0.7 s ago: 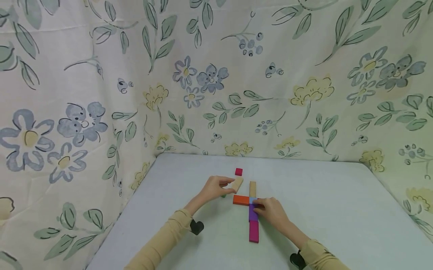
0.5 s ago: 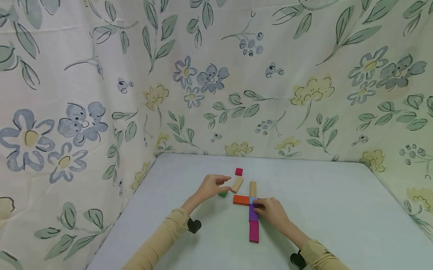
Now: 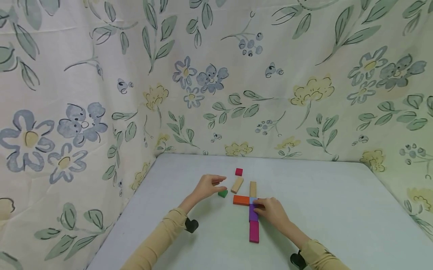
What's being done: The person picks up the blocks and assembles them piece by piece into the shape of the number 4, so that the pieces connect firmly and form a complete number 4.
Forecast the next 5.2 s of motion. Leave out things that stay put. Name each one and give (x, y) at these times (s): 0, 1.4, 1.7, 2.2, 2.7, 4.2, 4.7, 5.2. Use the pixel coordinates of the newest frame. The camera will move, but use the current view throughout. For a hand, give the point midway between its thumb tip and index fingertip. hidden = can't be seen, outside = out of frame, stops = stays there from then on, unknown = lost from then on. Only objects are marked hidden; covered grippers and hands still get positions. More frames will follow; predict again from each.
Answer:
small green block: (223, 194) (223, 192) (223, 193) (224, 194) (222, 191) (231, 189) (230, 191) (230, 193)
left hand: (226, 185) (222, 193) (222, 194) (222, 194) (220, 192) (229, 189) (228, 191) (228, 195)

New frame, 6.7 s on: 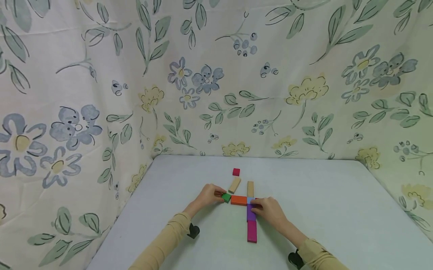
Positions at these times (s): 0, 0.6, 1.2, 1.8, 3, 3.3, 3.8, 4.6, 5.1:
left hand: (225, 199) (225, 199) (225, 198) (228, 190) (232, 183) (232, 184) (234, 186) (234, 186) (230, 181)

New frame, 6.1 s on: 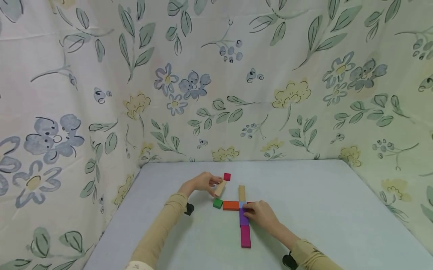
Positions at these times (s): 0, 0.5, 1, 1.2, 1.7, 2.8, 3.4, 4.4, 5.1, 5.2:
left hand: (219, 189) (221, 192) (222, 193) (222, 193) (223, 193) (219, 201) (219, 201) (219, 175) stops

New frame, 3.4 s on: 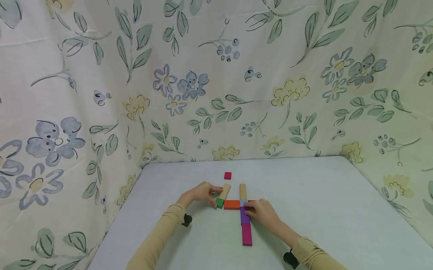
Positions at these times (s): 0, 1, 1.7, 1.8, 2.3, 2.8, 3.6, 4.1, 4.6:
left hand: (220, 199) (219, 174) (222, 176) (222, 175) (226, 176) (225, 176) (222, 172) (225, 176) (227, 180)

